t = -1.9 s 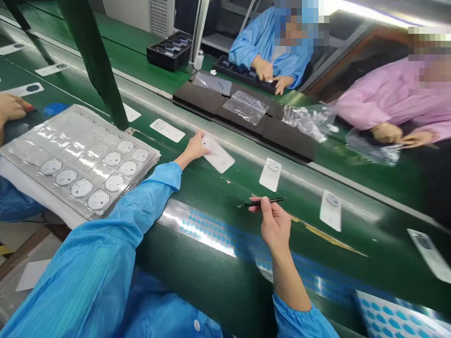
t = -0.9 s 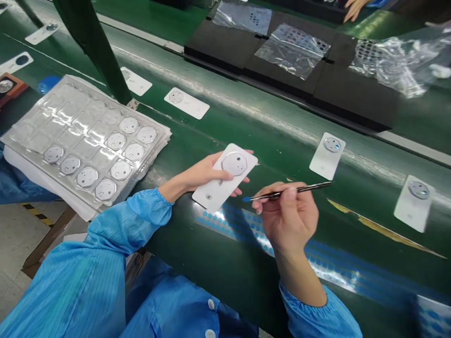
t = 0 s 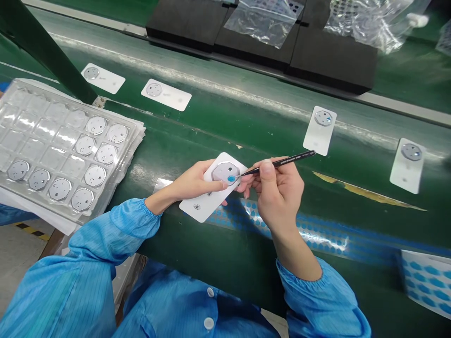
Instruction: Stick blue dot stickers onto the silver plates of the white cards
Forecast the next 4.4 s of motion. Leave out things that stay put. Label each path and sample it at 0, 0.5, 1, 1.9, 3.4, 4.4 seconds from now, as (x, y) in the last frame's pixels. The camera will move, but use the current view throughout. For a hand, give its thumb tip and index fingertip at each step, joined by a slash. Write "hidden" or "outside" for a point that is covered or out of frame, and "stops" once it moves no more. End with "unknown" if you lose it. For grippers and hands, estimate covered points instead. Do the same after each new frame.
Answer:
black tweezers: (276, 163) (276, 163) (271, 166) (251, 165) (314, 130) (204, 197)
white card with silver plate: (213, 187) (214, 187) (212, 188) (220, 191) (314, 123) (314, 123)
white card with silver plate: (166, 94) (166, 94) (166, 94) (166, 94) (197, 103) (184, 136)
blue dot sticker: (231, 178) (231, 178) (229, 177) hidden (321, 110) (321, 110)
left hand: (234, 187)/(233, 174) (236, 187)/(233, 175) (236, 184)/(231, 176) (235, 183)/(229, 166) (206, 101)/(179, 84) (182, 129)/(186, 110)
right hand: (264, 162)/(257, 169) (263, 161)/(256, 169) (257, 166)/(252, 170) (231, 172)/(236, 175) (301, 126)/(300, 136) (190, 203)/(191, 204)

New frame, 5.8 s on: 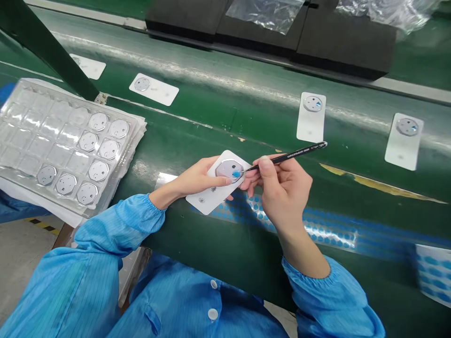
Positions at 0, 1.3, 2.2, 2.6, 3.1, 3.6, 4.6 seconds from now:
black tweezers: (285, 157) (280, 158) (265, 158) (270, 162) (264, 161) (244, 169) (264, 155)
white card with silver plate: (218, 182) (219, 182) (237, 183) (241, 185) (239, 186) (215, 169) (337, 115)
white card with silver plate: (154, 89) (154, 89) (154, 89) (154, 89) (154, 89) (154, 89) (194, 83)
blue dot sticker: (236, 174) (236, 176) (245, 166) hidden hidden hidden (346, 99)
left hand: (240, 183)/(238, 172) (243, 181)/(238, 173) (242, 178)/(243, 151) (241, 181)/(239, 155) (242, 180)/(238, 158) (220, 151)/(215, 150) (191, 82)/(177, 69)
right hand: (262, 158)/(255, 165) (254, 162)/(250, 167) (239, 168)/(243, 169) (240, 170)/(246, 173) (235, 171)/(244, 173) (225, 174)/(227, 176) (249, 155)/(239, 156)

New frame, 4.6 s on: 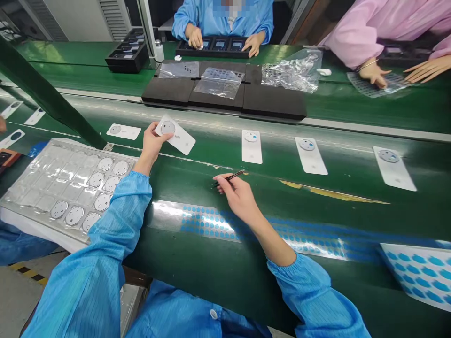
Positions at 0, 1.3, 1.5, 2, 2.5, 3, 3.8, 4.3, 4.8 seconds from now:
black tweezers: (228, 178) (203, 189) (232, 174) (233, 172) (234, 173) stops
white card with silver plate: (175, 135) (169, 171) (183, 186) (189, 195) stops
blue dot sticker: hidden (187, 206) (206, 188) stops
left hand: (174, 134)/(165, 127) (176, 160)/(176, 144) (198, 181)/(201, 169) (211, 193)/(211, 183) stops
right hand: (217, 179)/(213, 181) (196, 188)/(197, 195) (224, 172)/(222, 180) stops

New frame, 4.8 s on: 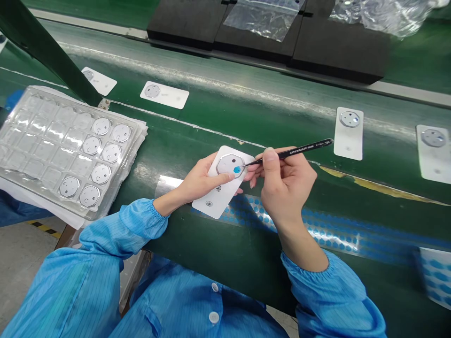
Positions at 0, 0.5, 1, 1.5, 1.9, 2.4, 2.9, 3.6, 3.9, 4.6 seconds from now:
black tweezers: (288, 153) (288, 155) (287, 155) (285, 156) (278, 149) (256, 160) (259, 162) (230, 177) (229, 178) (351, 121)
white card with silver plate: (223, 182) (223, 183) (223, 184) (221, 183) (219, 179) (229, 181) (228, 188) (202, 163) (201, 163) (327, 125)
white card with silver plate: (164, 95) (164, 95) (164, 95) (164, 95) (164, 95) (164, 95) (164, 95) (164, 95) (164, 95) (211, 101)
blue dot sticker: (237, 170) (237, 169) (236, 169) (235, 169) (226, 160) (231, 163) (237, 167) (211, 148) (199, 140) (336, 111)
left hand: (244, 176)/(238, 162) (243, 176)/(237, 162) (242, 175)/(236, 163) (243, 173)/(235, 163) (231, 163)/(223, 154) (238, 172)/(231, 158) (237, 174)/(231, 161) (210, 141)/(201, 139) (203, 144)/(199, 137) (197, 106)/(181, 90)
right hand: (266, 151)/(258, 161) (266, 151)/(259, 160) (265, 151)/(258, 160) (261, 153)/(257, 162) (258, 153)/(252, 152) (234, 164)/(242, 172) (247, 168)/(242, 175) (213, 176)/(222, 186) (214, 177)/(222, 188) (334, 120)/(322, 129)

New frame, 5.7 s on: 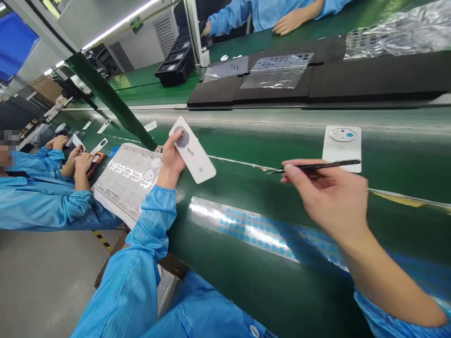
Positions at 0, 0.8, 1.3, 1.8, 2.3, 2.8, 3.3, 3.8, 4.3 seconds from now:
black tweezers: (314, 167) (240, 205) (278, 182) (277, 183) (277, 183) (276, 183) (278, 183) (279, 183) (293, 184)
white card with silver plate: (192, 150) (205, 176) (217, 193) (221, 197) (222, 197) (224, 198) (225, 199) (226, 199) (230, 196)
left hand: (181, 126)/(189, 126) (214, 164)/(223, 155) (244, 194)/(253, 181) (249, 201)/(256, 189) (249, 203)/(256, 190) (250, 202)/(256, 189) (250, 202)/(255, 189) (251, 202)/(257, 189) (251, 192)/(255, 184)
right hand: (282, 168)/(283, 167) (227, 206)/(229, 211) (265, 182)/(265, 188) (260, 182)/(262, 189) (260, 184)/(259, 190) (258, 183)/(259, 189) (259, 184)/(260, 189) (260, 184)/(261, 189) (277, 181)/(274, 188)

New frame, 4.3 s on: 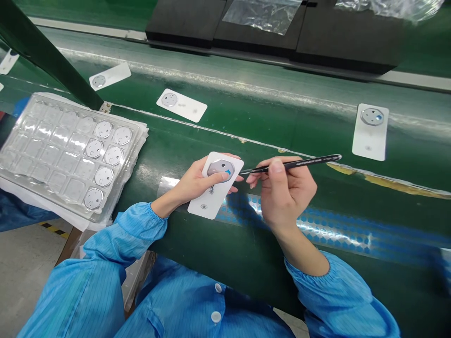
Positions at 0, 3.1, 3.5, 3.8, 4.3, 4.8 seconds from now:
black tweezers: (290, 164) (360, 109) (379, 106) (300, 132) (212, 186) (212, 188)
white card with silver plate: (215, 185) (354, 88) (341, 119) stops
white card with silver plate: (182, 105) (210, 103) (219, 105) (190, 108) (179, 142) (184, 140)
blue dot sticker: (228, 173) hidden hidden (338, 106) stops
left hand: (237, 175)/(237, 161) (221, 100)/(188, 82) (225, 107)/(204, 82) (187, 71)/(183, 82) (181, 132)/(189, 109) (189, 129)/(194, 117)
right hand: (272, 161)/(263, 168) (350, 112)/(338, 115) (382, 109)/(358, 104) (287, 143)/(268, 156) (202, 192)/(201, 198) (201, 194)/(200, 198)

